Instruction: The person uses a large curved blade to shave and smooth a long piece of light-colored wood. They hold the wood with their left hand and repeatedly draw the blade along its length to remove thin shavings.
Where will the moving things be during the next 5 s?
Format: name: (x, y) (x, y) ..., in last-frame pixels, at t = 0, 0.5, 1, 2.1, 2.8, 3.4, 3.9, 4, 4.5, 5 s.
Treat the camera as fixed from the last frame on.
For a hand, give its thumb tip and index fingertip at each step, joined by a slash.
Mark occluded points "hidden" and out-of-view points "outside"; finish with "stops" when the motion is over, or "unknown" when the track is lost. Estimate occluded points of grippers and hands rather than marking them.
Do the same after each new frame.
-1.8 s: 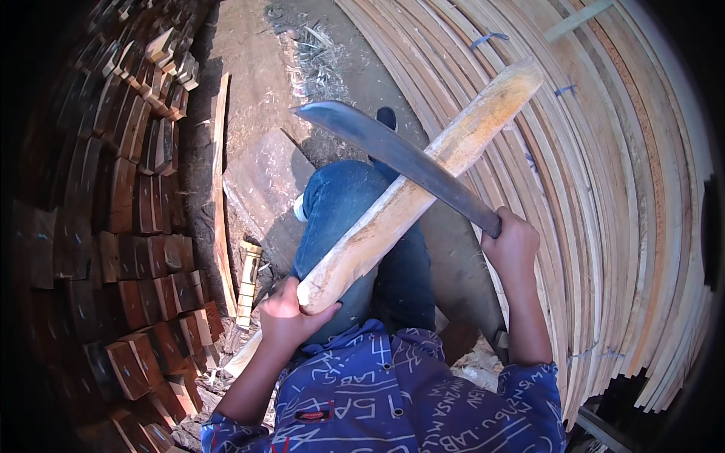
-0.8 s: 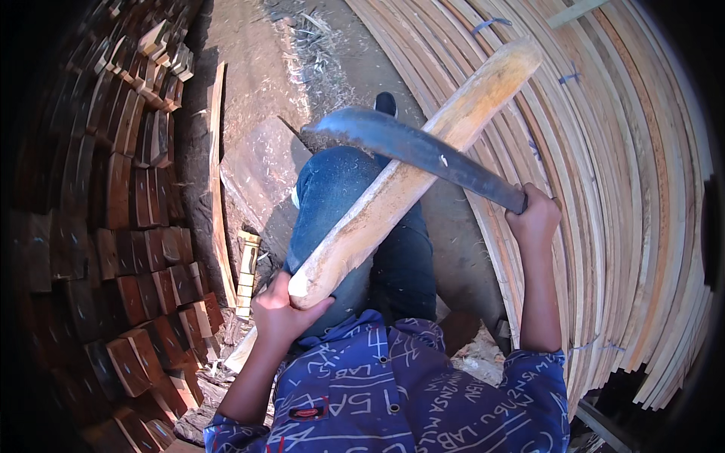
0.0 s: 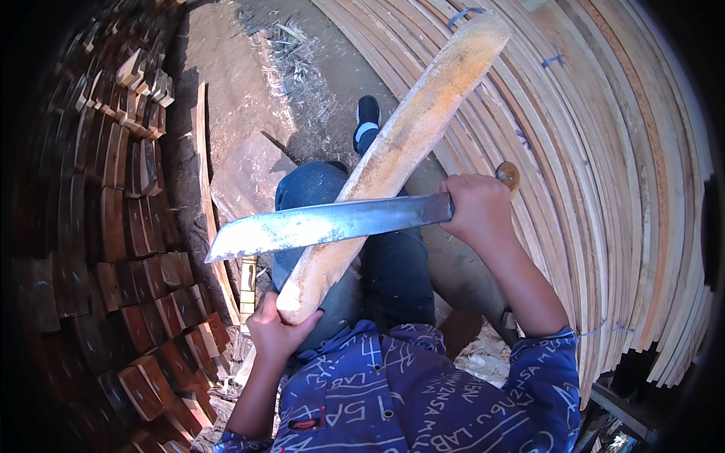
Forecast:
large curved machete: (357, 219) (457, 95) (353, 200) (350, 187) (461, 92) (358, 180) (367, 137) (352, 200) (394, 156) (372, 173)
long light-colored piece of wood: (383, 170) (399, 180) (384, 164) (378, 155) (392, 170) (372, 152) (370, 157) (373, 153) (375, 167) (384, 153)
right hand: (443, 204)/(451, 198) (528, 170)/(534, 166) (450, 198)/(455, 192) (452, 202)/(455, 192) (534, 158)/(539, 154) (456, 178)/(462, 172) (470, 182)/(479, 179) (450, 197)/(456, 190) (487, 150)/(496, 149) (477, 178)/(482, 177)

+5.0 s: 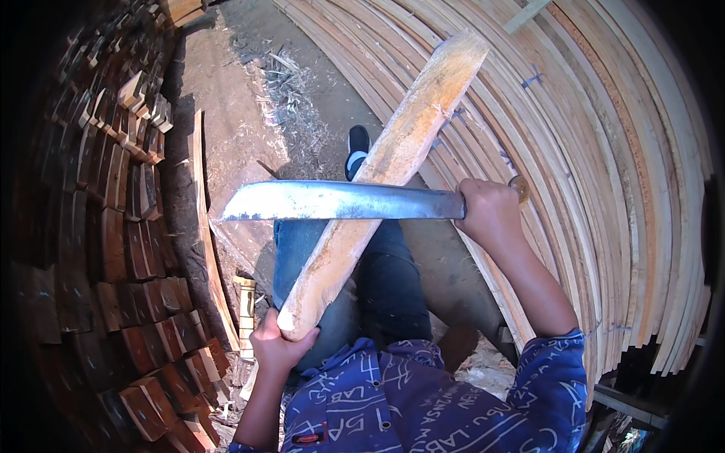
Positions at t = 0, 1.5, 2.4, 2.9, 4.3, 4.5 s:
large curved machete: (368, 200) (458, 163) (396, 143) (353, 196) (466, 137) (438, 169)
long light-colored piece of wood: (377, 181) (362, 159) (376, 170) (384, 184) (380, 190) (386, 188)
left hand: (311, 331)/(283, 316) (302, 327)/(278, 315) (303, 326)/(281, 312) (307, 325)/(286, 306) (295, 335)/(284, 311) (299, 329)/(284, 306)
right hand: (464, 200)/(468, 199) (437, 233)/(443, 245) (403, 247)/(414, 257) (405, 273)/(412, 268) (517, 205)/(522, 202) (516, 200)/(521, 197)

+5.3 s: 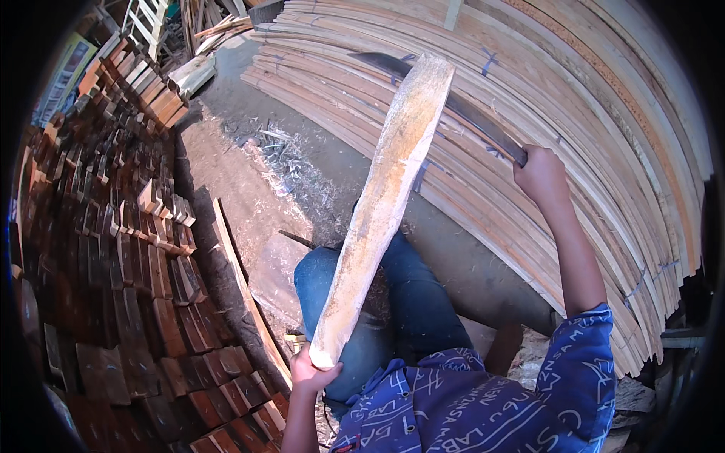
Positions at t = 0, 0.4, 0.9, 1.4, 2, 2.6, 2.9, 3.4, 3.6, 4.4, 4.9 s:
large curved machete: (460, 106) (432, 190) (512, 184) (379, 243) (386, 214) (394, 204) (390, 244) (388, 261) (383, 207) (399, 187) (402, 179)
long light-colored piece of wood: (379, 208) (379, 211) (385, 256) (364, 265) (365, 260) (375, 259) (373, 258) (373, 257) (372, 253) (380, 253) (373, 248)
left hand: (342, 362)/(322, 346) (342, 366)/(321, 348) (341, 392)/(322, 379) (340, 398)/(319, 383) (345, 394)/(323, 382) (348, 390)/(326, 378) (348, 393)/(327, 380) (347, 393)/(328, 379) (349, 392)/(330, 377) stops
right hand: (520, 166)/(523, 163) (473, 237)/(476, 238) (468, 249)/(476, 259) (450, 236)/(455, 228) (455, 219)/(460, 213) (468, 213)/(472, 207) (456, 225)/(458, 218) (457, 225)/(459, 219) (461, 216)/(468, 208) (477, 198)/(482, 193) (480, 202)/(484, 199)

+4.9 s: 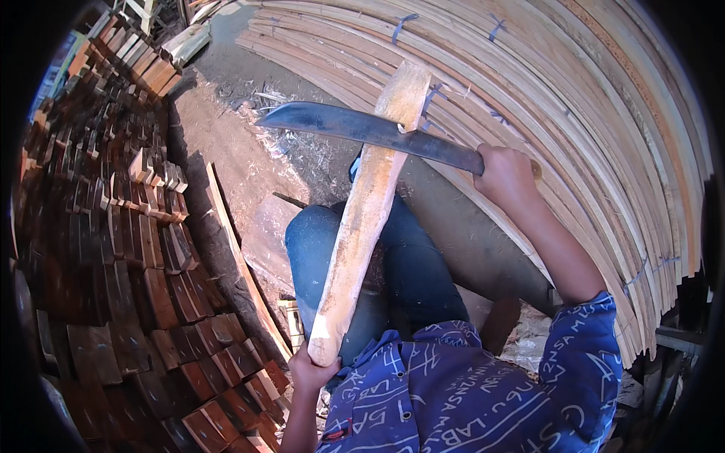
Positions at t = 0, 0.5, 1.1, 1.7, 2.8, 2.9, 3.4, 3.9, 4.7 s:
large curved machete: (397, 136) (384, 143) (384, 214) (400, 170) (441, 203) (439, 205) (463, 192) (450, 182) (485, 166)
long light-colored piece of wood: (366, 211) (369, 209) (365, 205) (365, 209) (358, 201) (350, 200) (364, 205) (409, 221) (418, 215)
left hand: (339, 357)/(317, 343) (339, 356)/(317, 344) (339, 357)/(317, 342) (338, 357)/(316, 341) (337, 357)/(308, 342) (336, 357)/(306, 341) (328, 347)/(314, 326) (325, 320)/(307, 302) (346, 315)/(319, 296)
right hand: (480, 164)/(484, 162) (469, 170)/(476, 166) (462, 182)/(464, 180) (480, 148)/(485, 146) (442, 268)/(448, 271) (434, 273)/(441, 276) (419, 290)/(436, 294) (438, 286)/(458, 284) (449, 245)/(463, 250)

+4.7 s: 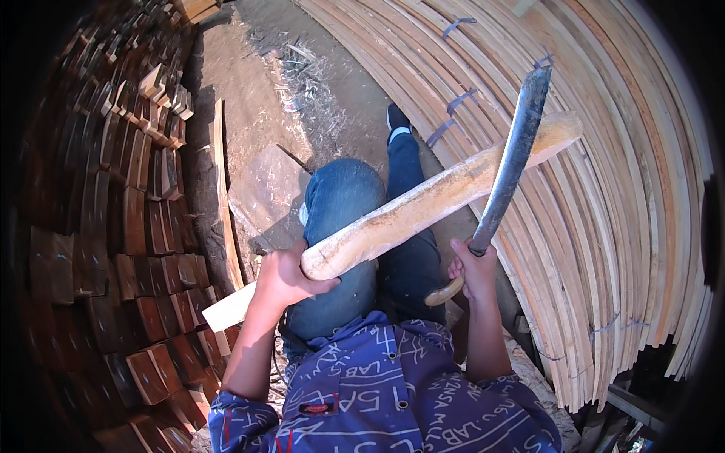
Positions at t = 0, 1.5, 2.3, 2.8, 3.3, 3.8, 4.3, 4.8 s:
large curved machete: (507, 176) (463, 183) (359, 167) (324, 204) (396, 118) (377, 136) (415, 132) (406, 126)
long light-colored piece of wood: (431, 202) (398, 203) (385, 193) (382, 187) (396, 177) stops
left hand: (330, 282)/(307, 255) (322, 296)/(284, 267) (313, 329)/(314, 307) (320, 328)/(321, 306) (320, 330)/(329, 295) (321, 329)/(324, 305) (326, 325)/(333, 295) (323, 326)/(328, 294)
right hand: (452, 240)/(463, 249) (437, 257)/(443, 267) (421, 246)/(433, 238) (406, 241)/(418, 230) (465, 205)/(472, 200) (442, 220)/(444, 222) (430, 232)/(442, 230) (428, 218)/(433, 205)

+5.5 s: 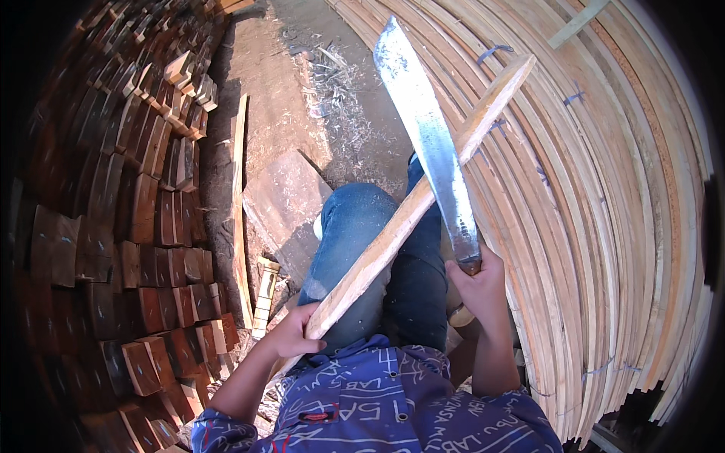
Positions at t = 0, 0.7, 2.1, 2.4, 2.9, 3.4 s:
large curved machete: (439, 159) (437, 164) (392, 182) (359, 226) (436, 166) (442, 167)
long light-colored piece of wood: (419, 200) (415, 202) (405, 191) (411, 192) (416, 206) (418, 205)
right hand: (450, 262)/(456, 254) (441, 270)/(450, 258) (439, 273)/(445, 263) (415, 303)/(422, 292) (443, 269)/(449, 259) (449, 269)/(457, 257)

